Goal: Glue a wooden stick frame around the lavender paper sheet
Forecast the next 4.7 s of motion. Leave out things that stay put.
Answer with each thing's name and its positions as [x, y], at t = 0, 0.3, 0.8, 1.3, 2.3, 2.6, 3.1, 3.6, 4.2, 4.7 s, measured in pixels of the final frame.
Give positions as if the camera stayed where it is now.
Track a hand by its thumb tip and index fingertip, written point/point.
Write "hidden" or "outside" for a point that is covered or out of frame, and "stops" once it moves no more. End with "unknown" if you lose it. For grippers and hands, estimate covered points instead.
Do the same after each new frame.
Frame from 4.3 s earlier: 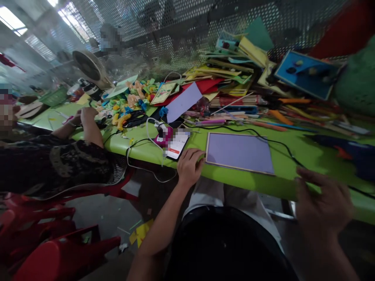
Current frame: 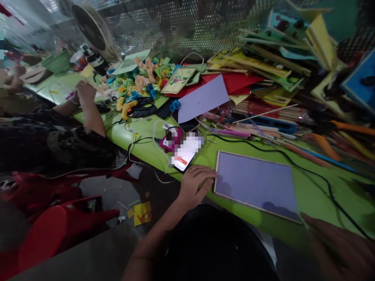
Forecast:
lavender paper sheet with stick frame: [255, 184] [255, 184] [256, 177] [256, 180] [257, 187] [251, 193] [246, 188] [246, 186] [245, 182] [244, 180]
left hand: [213, 181]/[220, 178] [223, 165]/[229, 156] [220, 163]/[223, 157] [204, 174]/[214, 165] [206, 183]/[217, 176] [207, 194]/[216, 190] [228, 171]/[233, 156] [230, 169]/[237, 155] [230, 164]/[236, 149] [229, 163]/[234, 149]

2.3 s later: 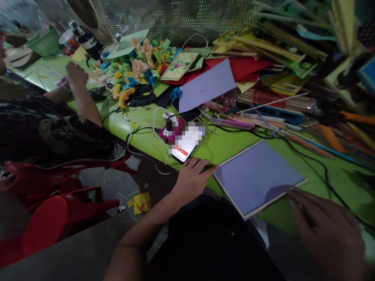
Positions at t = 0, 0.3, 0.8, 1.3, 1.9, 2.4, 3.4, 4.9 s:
lavender paper sheet with stick frame: [258, 177] [250, 183] [245, 178] [245, 176] [245, 173] [244, 171] [250, 177] [248, 169]
left hand: [206, 173]/[218, 167] [207, 184]/[217, 181] [229, 162]/[236, 146] [231, 160]/[239, 146] [232, 154]/[238, 140] [231, 154]/[236, 139] [238, 157]/[253, 150] [235, 189]/[235, 151]
right hand: [290, 202]/[286, 189] [284, 203]/[282, 185] [286, 190]/[289, 168] [273, 193]/[279, 168] [267, 197]/[278, 167] [262, 196]/[279, 167] [268, 208]/[274, 186] [254, 186]/[251, 149]

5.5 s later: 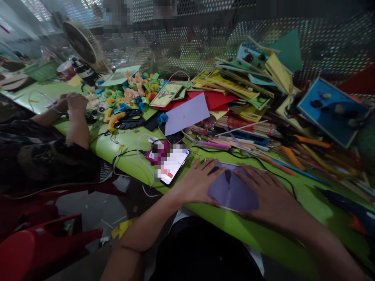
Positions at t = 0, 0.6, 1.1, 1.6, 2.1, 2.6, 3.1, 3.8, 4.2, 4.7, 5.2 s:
lavender paper sheet with stick frame: [232, 187] [240, 190] [238, 191] [241, 193] [234, 200] stops
thin wooden stick: hidden hidden [249, 150] [260, 159] [256, 180] [255, 176] [258, 175] [261, 175] [259, 174] [260, 171] [274, 160]
left hand: [223, 207]/[226, 169] [231, 185]/[229, 161] [238, 165]/[233, 162] [227, 165]/[232, 163] [218, 173]/[225, 163] [221, 162]/[226, 157] [221, 163]/[228, 158] [221, 164]/[228, 157] [221, 164]/[228, 158] [224, 162]/[231, 153] [270, 173]/[265, 172]
right hand: [238, 209]/[235, 171] [242, 191]/[240, 165] [262, 162]/[257, 150] [278, 166]/[277, 168] [297, 206]/[287, 199] [291, 197]/[282, 190] [289, 192]/[282, 187] [273, 182]/[269, 180] [274, 179]/[270, 180] [277, 177]/[275, 179] [281, 173]/[277, 174]

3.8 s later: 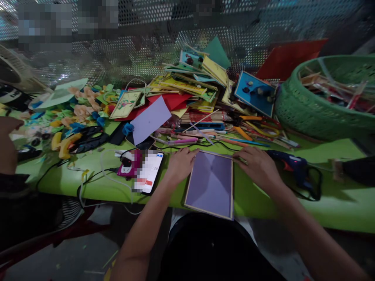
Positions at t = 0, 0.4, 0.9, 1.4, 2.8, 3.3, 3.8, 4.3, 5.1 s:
thin wooden stick: [226, 156] [224, 155] [224, 153] [229, 141] [209, 128] [208, 127] [210, 132] [212, 130] [213, 132]
orange-handled cutting pliers: [243, 124] [243, 124] [243, 124] [243, 124] [247, 121] [218, 136] [213, 138] [217, 134] [219, 134]
left hand: [194, 157]/[199, 150] [194, 158]/[199, 150] [195, 155]/[199, 145] [229, 152]/[226, 152] [203, 131]/[206, 135] [204, 132]/[207, 135] [206, 135]/[209, 137] [207, 135]/[207, 137] [208, 137]/[208, 141]
right hand: [235, 158]/[233, 158] [235, 156]/[233, 158] [237, 154]/[236, 156] [236, 150]/[235, 151] [244, 124]/[243, 117] [214, 143]/[211, 138] [209, 142]/[206, 139] [211, 138]/[211, 138] [214, 139]/[213, 139]

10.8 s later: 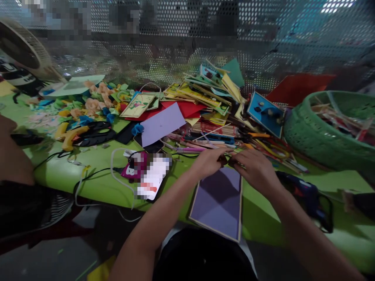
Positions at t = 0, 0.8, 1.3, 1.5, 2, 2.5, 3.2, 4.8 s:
thin wooden stick: [226, 157] [220, 163] [224, 164] [225, 165] [221, 166] [219, 163] [227, 155] [212, 148]
left hand: [223, 161]/[234, 151] [205, 158]/[208, 159] [206, 158]/[207, 159] [206, 159]/[208, 160] [204, 161]/[206, 162] [203, 158]/[205, 158] [219, 157]/[222, 159] [206, 150]/[205, 149]
right hand: [231, 163]/[229, 164] [232, 169]/[231, 171] [239, 164]/[238, 166] [241, 164]/[239, 166] [235, 169]/[234, 172] [233, 164]/[232, 165] [235, 160]/[235, 161] unknown

